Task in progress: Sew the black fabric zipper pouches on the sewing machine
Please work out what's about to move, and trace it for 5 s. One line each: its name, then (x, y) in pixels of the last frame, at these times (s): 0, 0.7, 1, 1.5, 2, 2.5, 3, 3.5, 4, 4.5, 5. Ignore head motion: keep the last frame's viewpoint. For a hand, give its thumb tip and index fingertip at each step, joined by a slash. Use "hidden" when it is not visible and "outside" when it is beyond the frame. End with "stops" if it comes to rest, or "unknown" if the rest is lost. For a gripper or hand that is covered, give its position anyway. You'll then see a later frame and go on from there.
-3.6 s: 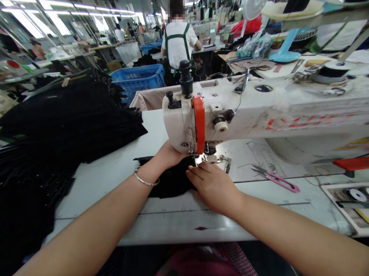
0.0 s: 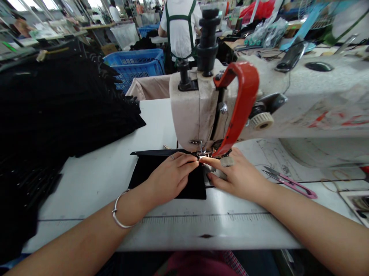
black fabric zipper pouch: (164, 173) (163, 170) (163, 171) (162, 171) (165, 168) (165, 169) (166, 155) (169, 157) (168, 157) (167, 157) (163, 149)
left hand: (188, 173)/(201, 164) (187, 171)/(200, 163) (187, 172)/(201, 164) (187, 172)/(201, 165) (198, 196)/(202, 178) (200, 192)/(206, 183) (197, 177)/(203, 172) (194, 180)/(201, 178) (196, 179)/(202, 179) (193, 179)/(200, 180) (192, 171)/(199, 173)
right hand: (210, 174)/(202, 159) (225, 150)/(226, 146) (223, 147)/(225, 147) (224, 172)/(223, 165) (217, 193)/(207, 194) (212, 206)/(203, 203) (209, 193)/(201, 192) (215, 189)/(206, 188) (217, 187)/(208, 190) (214, 190)/(203, 187) (213, 183)/(201, 172)

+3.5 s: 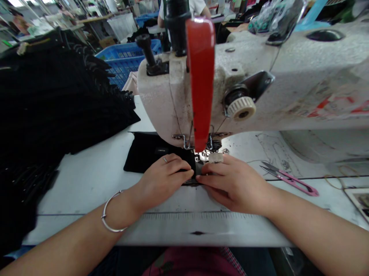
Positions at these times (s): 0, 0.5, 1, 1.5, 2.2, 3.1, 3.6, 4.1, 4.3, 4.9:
black fabric zipper pouch: (160, 153) (160, 153) (159, 153) (156, 145) (152, 139) (160, 190) (166, 195) (168, 191) (164, 187) (169, 190)
left hand: (187, 176)/(195, 174) (189, 176)/(195, 175) (186, 176)/(193, 176) (185, 167)/(192, 169) (184, 153)/(190, 154) (178, 164)/(192, 158) (192, 177)/(193, 172) (156, 179)/(145, 177) (151, 185)/(155, 183) (190, 247)/(201, 230)
right hand: (207, 185)/(199, 184) (210, 184)/(201, 186) (208, 187)/(196, 184) (207, 180)/(194, 169) (205, 175)/(194, 164) (200, 183)/(187, 169) (201, 183)/(194, 175) (203, 183)/(190, 175) (199, 177)/(185, 169) (197, 250)/(196, 245)

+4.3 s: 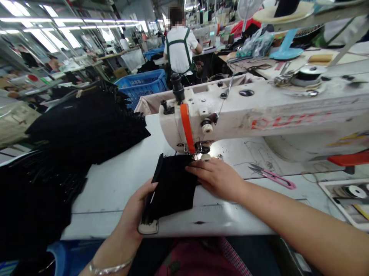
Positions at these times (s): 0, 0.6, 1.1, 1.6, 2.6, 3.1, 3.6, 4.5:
black fabric zipper pouch: (172, 186) (175, 187) (176, 189) (176, 184) (176, 163) (171, 155) (169, 147) (158, 164)
left hand: (162, 184)/(165, 184) (193, 231)/(201, 218) (189, 229)/(198, 225) (194, 218)/(201, 208) (189, 197)/(197, 191) (188, 175)/(195, 173) (188, 161)/(193, 163) (189, 166)/(193, 166)
right hand: (199, 177)/(188, 172) (199, 234)/(198, 232) (206, 237)/(201, 236) (203, 235)/(196, 232) (201, 199)/(195, 195) (200, 180)/(195, 174) (199, 175)/(195, 167) (200, 175)/(194, 168)

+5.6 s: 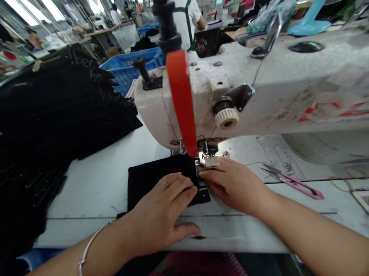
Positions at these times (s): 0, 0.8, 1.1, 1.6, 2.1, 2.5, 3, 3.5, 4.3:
black fabric zipper pouch: (161, 180) (161, 182) (160, 180) (161, 177) (159, 159) (155, 148) (157, 154) (157, 153) (157, 149)
left hand: (196, 213)/(198, 187) (190, 207)/(196, 193) (192, 205)/(198, 190) (192, 203)/(200, 190) (190, 180)/(196, 171) (184, 170)/(190, 164) (191, 175)/(196, 172) (191, 168)/(196, 168) (190, 161)/(194, 161)
right hand: (208, 180)/(197, 176) (205, 188)/(195, 185) (210, 183)/(201, 186) (208, 186)/(195, 185) (209, 178)/(196, 169) (212, 167)/(209, 163) (202, 177)/(197, 172) (202, 171)/(196, 169) (205, 165)/(197, 161)

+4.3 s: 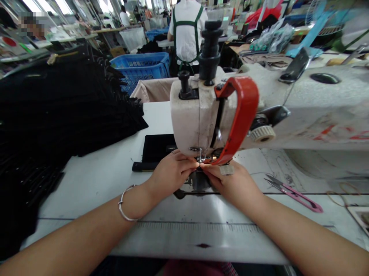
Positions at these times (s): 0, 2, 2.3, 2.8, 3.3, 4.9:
left hand: (196, 167)/(200, 167) outside/(119, 244) outside/(119, 268) outside/(115, 261) outside/(114, 273) unknown
right hand: (210, 172)/(202, 167) outside outside outside outside (186, 268)/(177, 256)

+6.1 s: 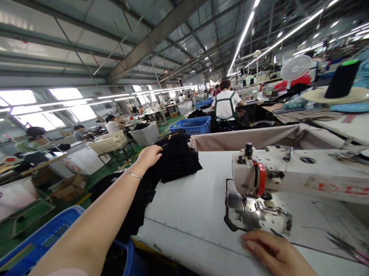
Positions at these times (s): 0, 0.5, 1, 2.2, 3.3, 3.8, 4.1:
black fabric zipper pouch: (171, 141) (170, 141) (209, 231) outside (209, 234) (218, 225) (212, 219)
left hand: (165, 153)/(163, 150) (170, 158)/(171, 155) (213, 230)/(208, 214) (239, 267)/(233, 244) (231, 220)/(234, 221) (238, 213)/(239, 213) (232, 204)/(232, 203)
right hand: (247, 244)/(241, 245) (247, 241)/(242, 244) (249, 228)/(253, 246) outside outside unknown

